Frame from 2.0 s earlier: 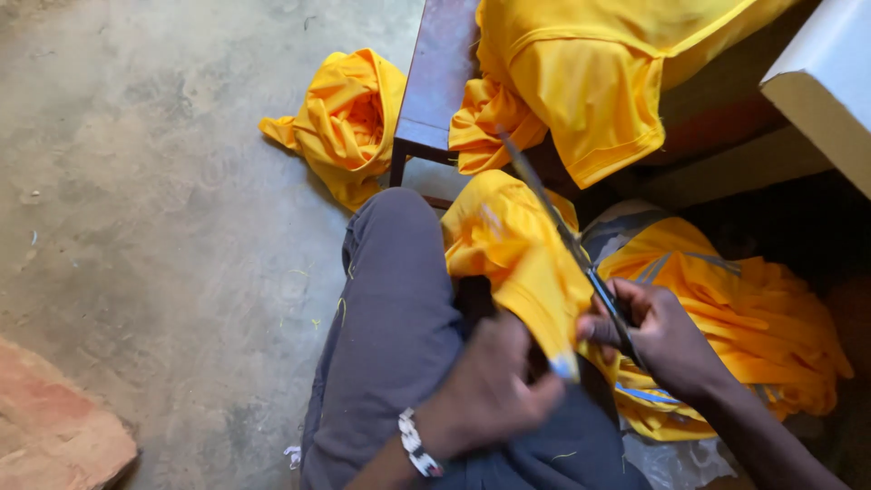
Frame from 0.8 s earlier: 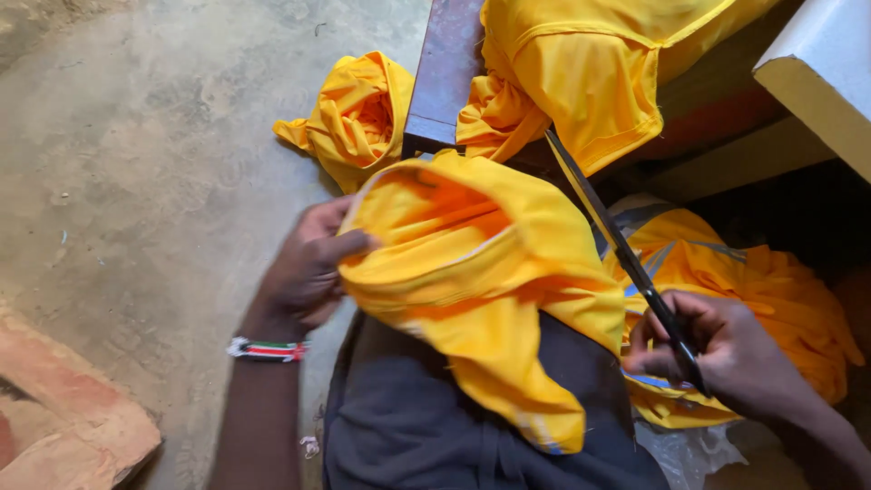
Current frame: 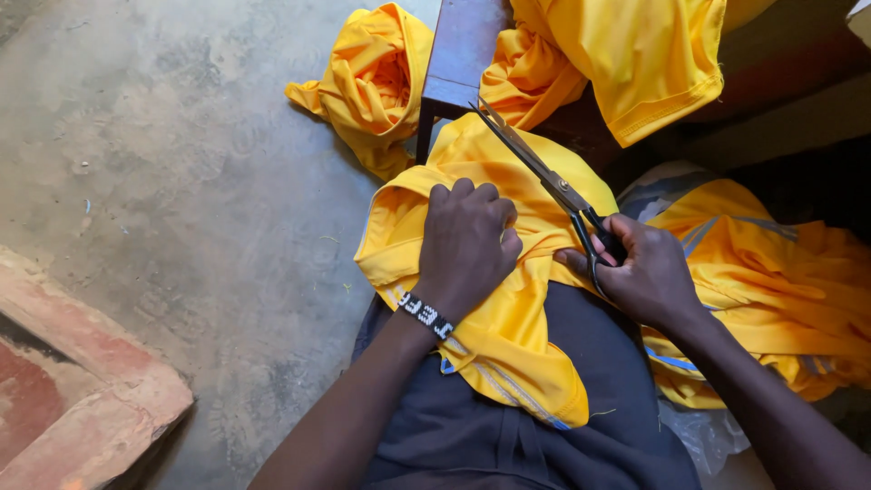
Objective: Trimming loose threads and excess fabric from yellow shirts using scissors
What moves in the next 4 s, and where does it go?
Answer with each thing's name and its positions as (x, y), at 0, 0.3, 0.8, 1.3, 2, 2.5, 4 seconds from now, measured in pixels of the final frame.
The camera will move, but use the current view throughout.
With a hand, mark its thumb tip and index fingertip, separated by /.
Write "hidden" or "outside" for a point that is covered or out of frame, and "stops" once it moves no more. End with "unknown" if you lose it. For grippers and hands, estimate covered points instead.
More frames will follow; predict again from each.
large black-handled scissors: (561, 189) (563, 197) (618, 243) (601, 228) (584, 211) (517, 181) (575, 193)
yellow shirt with grey-blue stripes: (504, 272) (505, 274) (509, 278) (514, 275) (498, 269) (485, 271) (493, 261)
left hand: (511, 231)/(510, 220) (498, 214)/(501, 221) (486, 207)/(484, 208) (488, 211)/(493, 209) (430, 203)/(431, 199) (416, 220)/(420, 198) (366, 190)/(345, 159)
right hand: (565, 257)/(602, 257) (575, 267)/(610, 259) (645, 320)/(709, 288) (623, 297)/(700, 265) (607, 273)/(672, 264) (529, 253)/(586, 251) (616, 257)/(645, 245)

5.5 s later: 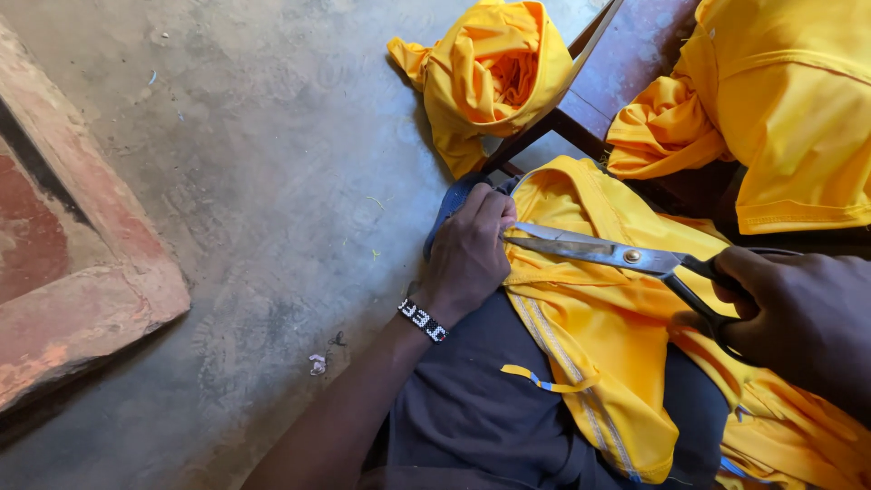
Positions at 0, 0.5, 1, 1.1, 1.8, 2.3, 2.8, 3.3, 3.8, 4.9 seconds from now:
large black-handled scissors: (631, 256) (662, 223) (565, 97) (645, 60) (661, 213) (659, 212) (683, 226) (750, 302) (738, 314) (721, 309)
yellow shirt with grey-blue stripes: (606, 302) (608, 295) (602, 299) (611, 294) (595, 268) (594, 268) (594, 265) (618, 284) (624, 292) (602, 286)
left hand: (501, 225)/(506, 221) (520, 224)/(506, 214) (549, 276)/(525, 251) (528, 255)/(521, 236) (595, 270)/(619, 246) (620, 247)/(627, 247) (602, 230)/(614, 232) (626, 253)/(622, 251) (621, 244)/(626, 244) (588, 234)/(592, 237)
right hand: (686, 333)/(738, 299) (705, 300)/(769, 288) (583, 177)/(606, 165) (635, 165)/(663, 148) (632, 297)/(661, 282) (640, 303)/(658, 282) (656, 311)/(693, 288) (736, 386)/(813, 392) (772, 395)/(836, 402) (737, 375)/(815, 392)

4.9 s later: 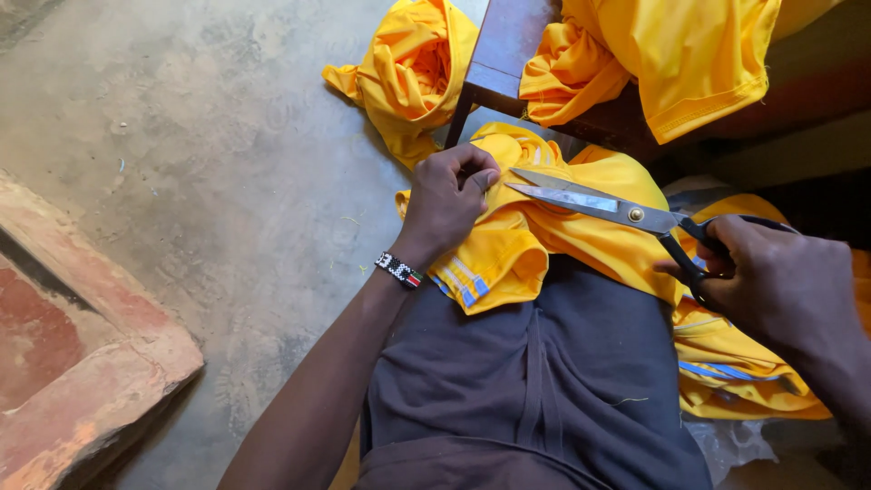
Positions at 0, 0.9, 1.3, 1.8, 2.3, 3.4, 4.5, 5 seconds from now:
large black-handled scissors: (636, 214) (593, 186) (606, 201) (579, 191) (595, 176) (554, 209) (582, 183) (537, 189)
yellow shirt with grey-blue stripes: (538, 227) (534, 218) (526, 220) (523, 217) (516, 211) (510, 222) (511, 214) (507, 213)
left hand: (491, 178)/(494, 179) (470, 173)/(475, 168) (456, 171)/(459, 170) (456, 173)/(458, 172) (339, 202)/(311, 157) (406, 201)/(414, 187) (291, 227)/(260, 181) (485, 286)/(493, 271)
right hand: (664, 269)/(732, 262) (668, 211)/(688, 200) (648, 246)/(703, 226) (662, 232)/(669, 214) (615, 243)/(675, 237) (635, 256)/(642, 226) (615, 245)/(673, 236) (549, 278)/(589, 261)

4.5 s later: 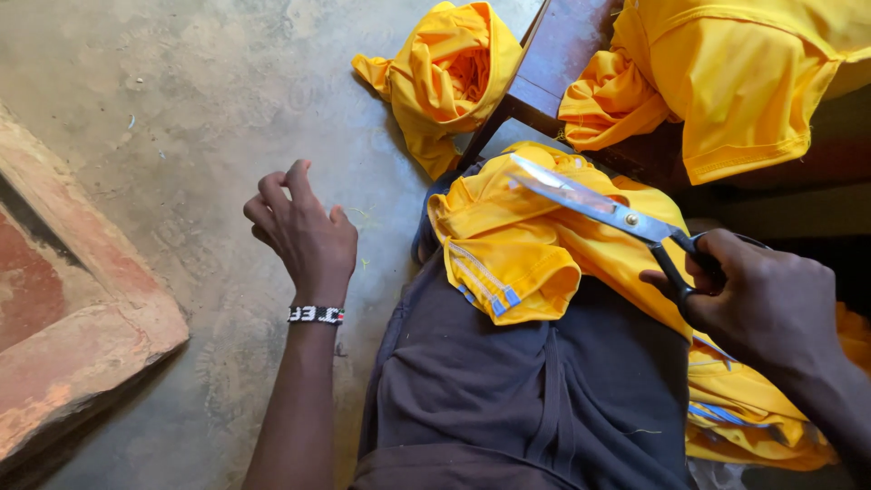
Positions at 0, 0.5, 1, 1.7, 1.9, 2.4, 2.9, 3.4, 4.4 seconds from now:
large black-handled scissors: (630, 219) (590, 219) (558, 192) (623, 159) (554, 211) (661, 203) (719, 217) (811, 252) (570, 178)
yellow shirt with grey-blue stripes: (551, 238) (551, 237) (557, 233) (544, 252) (557, 258) (562, 264) (558, 271) (610, 276) (559, 251)
left hand: (330, 217)/(310, 168) (533, 310)/(543, 297) (529, 283)/(527, 279) (479, 261)/(466, 191) (431, 223)/(445, 228) (510, 303)/(506, 201) (613, 227)/(571, 192) (667, 178)/(662, 123) (458, 235)/(443, 240)
right hand: (655, 285)/(716, 286) (589, 309)/(632, 299) (538, 272)/(561, 266) (594, 238)/(620, 235) (541, 298)/(562, 294) (652, 277)/(690, 267) (665, 282)/(690, 280) (731, 317)/(747, 315) (555, 256)/(575, 240)

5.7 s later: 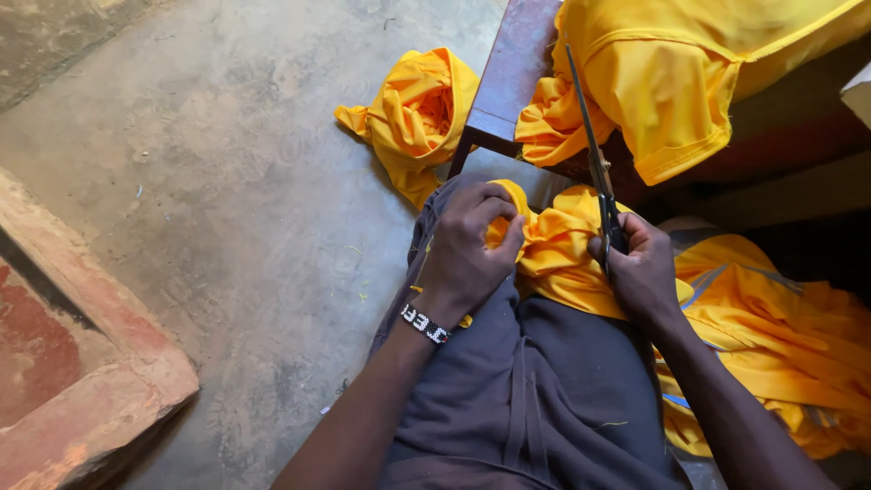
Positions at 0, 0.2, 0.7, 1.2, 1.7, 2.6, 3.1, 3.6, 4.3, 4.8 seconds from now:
large black-handled scissors: (600, 173) (605, 173) (647, 191) (628, 176) (705, 175) (638, 169) (617, 167) (625, 243) (548, 251) (543, 240)
yellow shirt with grey-blue stripes: (565, 252) (573, 253) (550, 260) (554, 265) (572, 249) (537, 251) (536, 250) (549, 266) (521, 269) (512, 263)
left hand: (524, 218)/(515, 219) (537, 225)/(518, 236) (453, 220)/(468, 204) (564, 198)/(569, 188) (577, 214)/(594, 202) (477, 107)/(481, 108) (526, 207)/(542, 173) (477, 209)/(483, 208) (412, 270)/(411, 250) (435, 290)/(437, 287)
right hand: (586, 244)/(602, 245) (593, 244)/(606, 244) (609, 251)/(631, 250) (586, 239)/(610, 246) (622, 221)/(640, 233) (595, 229)/(613, 236) (587, 234)/(607, 238) (648, 302)/(699, 293) (622, 300)/(626, 283) (613, 290)/(620, 271)

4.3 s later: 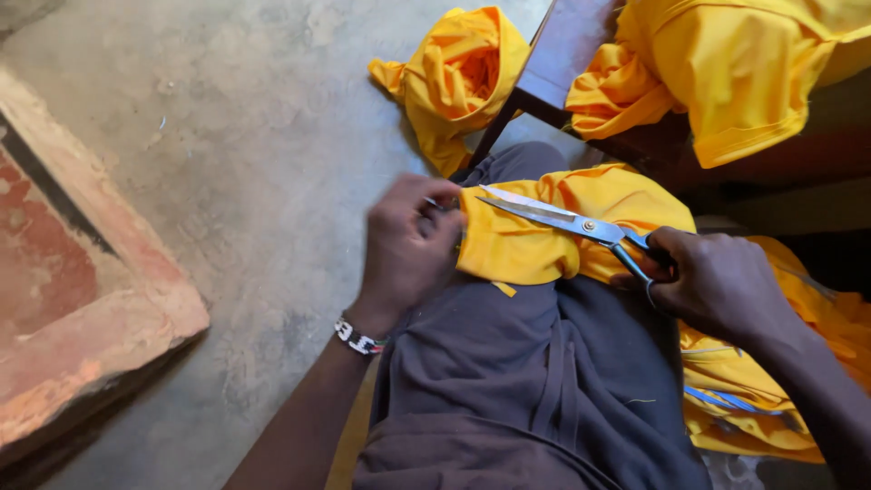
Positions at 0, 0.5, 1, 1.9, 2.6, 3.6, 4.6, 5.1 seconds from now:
large black-handled scissors: (589, 226) (586, 214) (608, 232) (573, 243) (588, 210) (585, 210) (559, 200) (548, 204)
yellow shirt with grey-blue stripes: (572, 231) (558, 227) (553, 214) (556, 213) (557, 223) (556, 229) (549, 221) (550, 218)
left hand: (455, 218)/(457, 196) (471, 245)/(474, 242) (454, 222)/(453, 223) (464, 227)/(466, 230) (493, 229)/(477, 214) (456, 210)/(459, 213) (456, 203)/(460, 204) (457, 201)/(458, 209)
right hand: (662, 286)/(668, 269) (654, 275)/(664, 257) (669, 302)/(728, 267) (632, 312)/(688, 266) (636, 275)/(687, 252) (634, 274)/(682, 251) (646, 249)/(656, 209) (633, 221)/(651, 210)

